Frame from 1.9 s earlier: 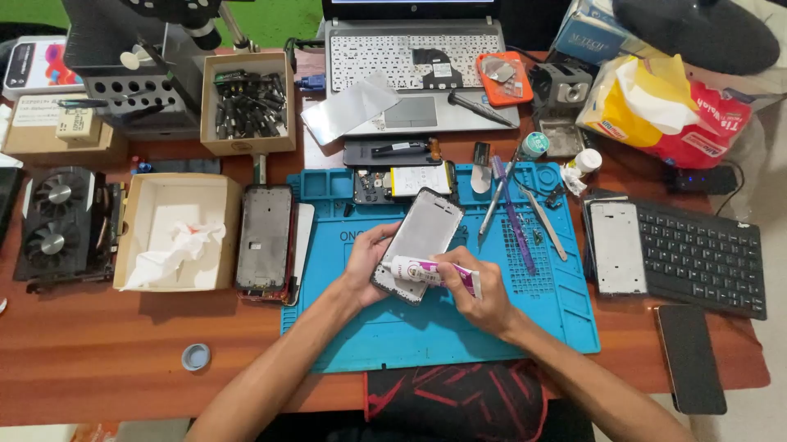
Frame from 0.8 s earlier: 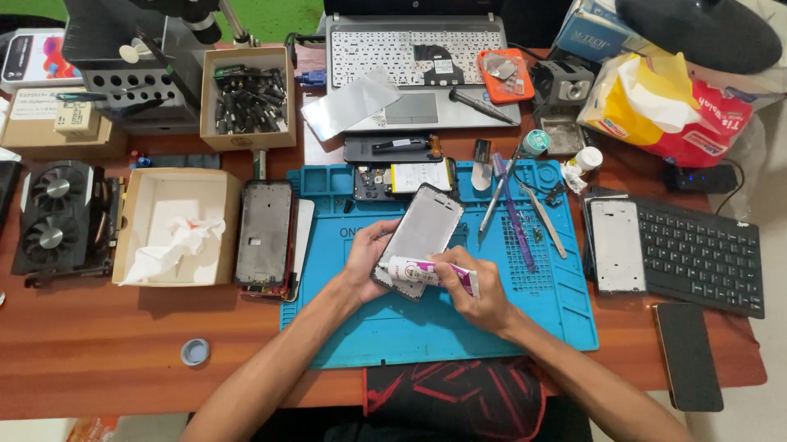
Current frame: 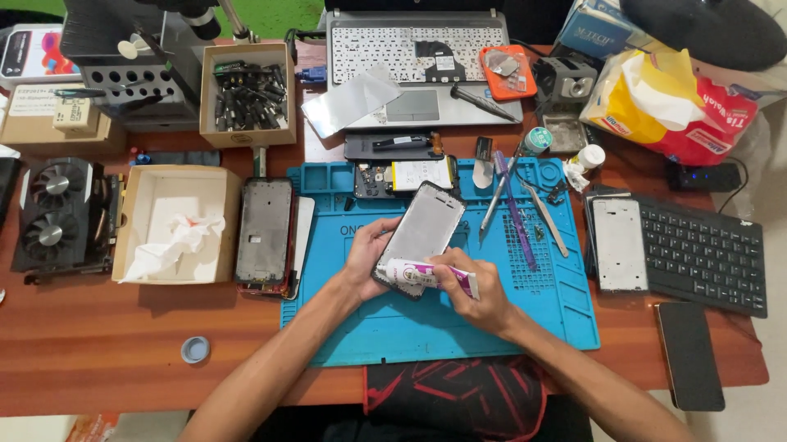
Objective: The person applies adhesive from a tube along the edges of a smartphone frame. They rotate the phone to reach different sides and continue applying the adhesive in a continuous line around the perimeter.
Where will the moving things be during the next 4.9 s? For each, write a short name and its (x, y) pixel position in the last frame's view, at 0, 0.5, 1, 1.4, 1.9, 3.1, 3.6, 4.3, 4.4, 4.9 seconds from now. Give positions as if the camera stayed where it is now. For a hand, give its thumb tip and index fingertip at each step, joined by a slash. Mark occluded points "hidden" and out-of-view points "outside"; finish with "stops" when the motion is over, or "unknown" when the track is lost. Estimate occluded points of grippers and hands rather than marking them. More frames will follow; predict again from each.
gray smartphone frame: (421, 238) (416, 239) (415, 238) (376, 197) (383, 198) (396, 204) (361, 190) (369, 197) (380, 203) (412, 233)
white and purple adhesive tube: (430, 275) (479, 249) (513, 198) (450, 220) (451, 239) (454, 247) (448, 232) (473, 220) (490, 210) (489, 225)
left hand: (403, 221)/(426, 231) (406, 217)/(435, 230) (397, 214)/(438, 228) (349, 188)/(385, 175) (338, 190)/(394, 173) (356, 195)/(408, 179) (320, 181)/(375, 168) (336, 185)/(379, 176) (351, 184)/(393, 183) (394, 201)/(436, 228)
right hand: (436, 267)/(427, 271) (487, 239)/(473, 239) (510, 205)/(515, 189) (446, 236)/(442, 231) (411, 267)/(414, 256) (405, 273)/(417, 272) (420, 280)/(430, 281) (487, 218)/(471, 209) (509, 206)/(495, 182) (521, 287)/(466, 200)

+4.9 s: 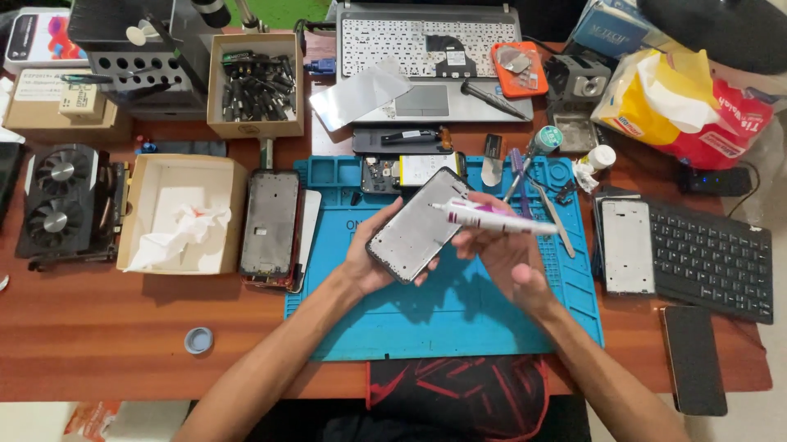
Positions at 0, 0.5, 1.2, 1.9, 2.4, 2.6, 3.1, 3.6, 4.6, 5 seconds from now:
white and purple adhesive tube: (498, 220) (472, 253) (445, 268) (439, 269) stops
left hand: (402, 193)/(443, 222) (410, 201)/(439, 218) (414, 205)/(436, 216) (412, 207)/(433, 220) (414, 207)/(434, 220) (413, 206)/(431, 219) (414, 207)/(432, 221) (417, 207)/(435, 221) stops
right hand: (530, 282)/(475, 194) (462, 258)/(452, 227) (438, 269)/(432, 245) (431, 270)/(423, 248) (430, 270)/(419, 250) (429, 271)/(419, 250) (429, 270)/(420, 252) (428, 273)/(421, 255) (433, 270)/(423, 255) (434, 270)/(425, 257)

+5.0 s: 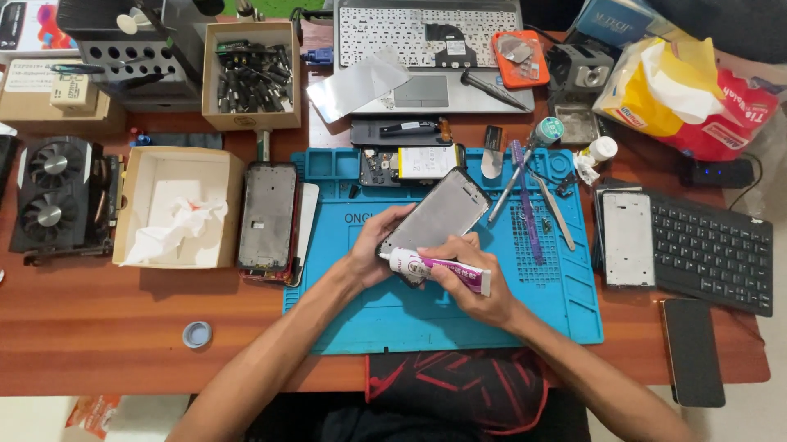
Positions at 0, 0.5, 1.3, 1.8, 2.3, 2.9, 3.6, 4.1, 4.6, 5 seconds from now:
gray smartphone frame: (434, 226) (434, 227) (426, 232) (442, 237) (440, 243) stops
white and purple adhesive tube: (439, 270) (440, 271) (501, 228) (477, 240) (451, 241) stops
left hand: (424, 205)/(440, 221) (424, 205)/(439, 221) (413, 194)/(447, 206) (389, 184)/(447, 232) (395, 184)/(445, 245) (396, 183)/(443, 246) (396, 186)/(440, 247) (397, 186)/(441, 247) stops
right hand: (435, 267)/(425, 253) (435, 270)/(426, 257) (500, 239)/(491, 216) (470, 243)/(471, 221) (447, 247)/(441, 230) (447, 246)/(438, 227) (449, 247)/(439, 230) stops

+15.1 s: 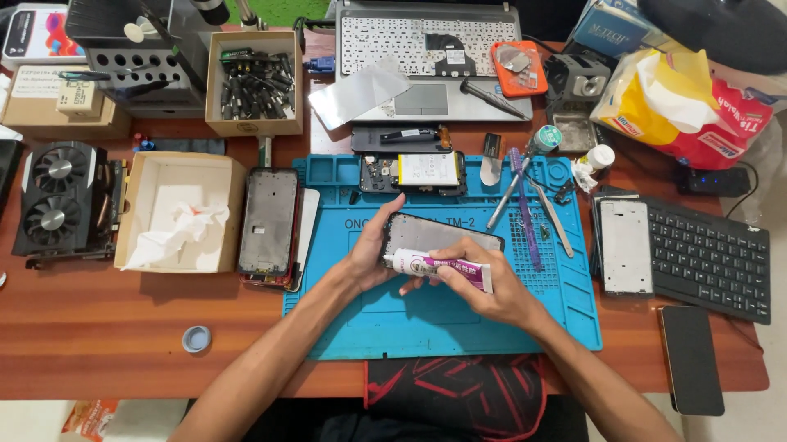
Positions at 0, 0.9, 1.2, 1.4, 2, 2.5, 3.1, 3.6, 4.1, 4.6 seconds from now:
gray smartphone frame: (443, 252) (445, 255) (449, 251) (454, 236) (429, 240) (416, 240) (414, 255) stops
white and purple adhesive tube: (443, 268) (496, 201) (491, 203) (499, 202) (499, 198) (509, 207) (475, 239) (473, 237) (471, 230) (488, 231)
left hand: (400, 197)/(444, 248) (403, 193)/(438, 237) (399, 193)/(444, 245) (417, 218)/(451, 238) (425, 207)/(440, 222) (381, 190)/(444, 209) (408, 204)/(446, 227) (413, 210)/(447, 228) stops
right hand: (438, 272)/(428, 258) (460, 237)/(488, 197) (455, 245)/(487, 194) (456, 231)/(493, 189) (472, 231)/(495, 184) (468, 256)/(507, 192) (465, 245)/(470, 224) (468, 241)/(471, 222) (467, 233)/(469, 219) (485, 229)/(485, 216)

